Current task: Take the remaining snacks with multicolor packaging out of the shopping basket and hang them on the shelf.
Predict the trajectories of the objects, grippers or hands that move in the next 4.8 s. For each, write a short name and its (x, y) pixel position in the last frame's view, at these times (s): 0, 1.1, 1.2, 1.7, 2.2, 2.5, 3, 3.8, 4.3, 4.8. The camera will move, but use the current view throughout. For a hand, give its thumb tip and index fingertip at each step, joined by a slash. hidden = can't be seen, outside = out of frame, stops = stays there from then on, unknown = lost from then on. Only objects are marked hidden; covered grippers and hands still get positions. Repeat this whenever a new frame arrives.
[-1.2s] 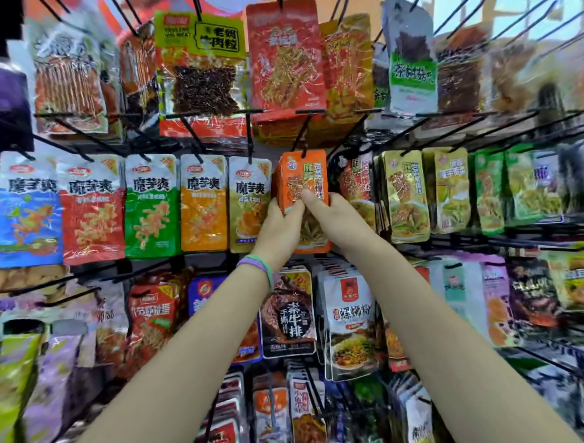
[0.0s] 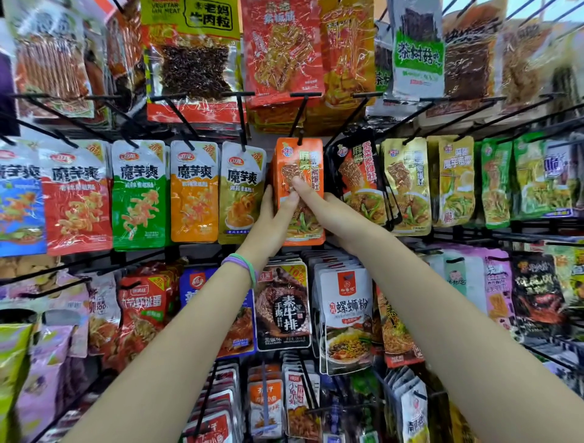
bunch of orange snack packets: (299, 192) (300, 190) (300, 191) (302, 190) (306, 189) (305, 190) (304, 191) (289, 184) stops
left hand: (298, 184)/(276, 177) (292, 191)/(274, 164) (291, 190)/(271, 165) (311, 204)/(298, 162) (324, 204)/(311, 158) (324, 201)/(307, 152) (321, 205)/(279, 162) (351, 189)/(328, 163) (362, 173)/(317, 168) (359, 176)/(318, 168)
right hand: (288, 174)/(301, 188) (297, 176)/(305, 167) (297, 178)/(302, 174) (366, 181)/(360, 184) (358, 182)/(377, 170) (364, 186)/(381, 168) (339, 189)/(379, 181) (353, 183)/(363, 182) (356, 157)/(364, 179) (364, 170)/(360, 181)

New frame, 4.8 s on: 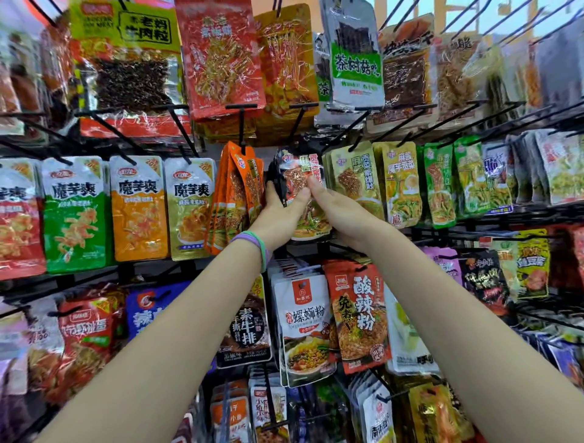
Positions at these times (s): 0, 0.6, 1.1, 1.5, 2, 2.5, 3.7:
bunch of orange snack packets: (237, 195) (237, 195) (237, 195) (237, 195) (249, 199) stops
left hand: (306, 183)/(269, 177) (300, 187)/(272, 167) (296, 191)/(285, 158) (281, 163)/(273, 117) (240, 208)/(219, 174) (244, 215)/(223, 185) (226, 217)/(221, 206)
right hand: (310, 177)/(312, 188) (310, 178)/(319, 175) (317, 200)/(326, 177) (290, 185)/(289, 173) (248, 203)/(261, 169) (250, 212)/(267, 173) (260, 212)/(277, 226)

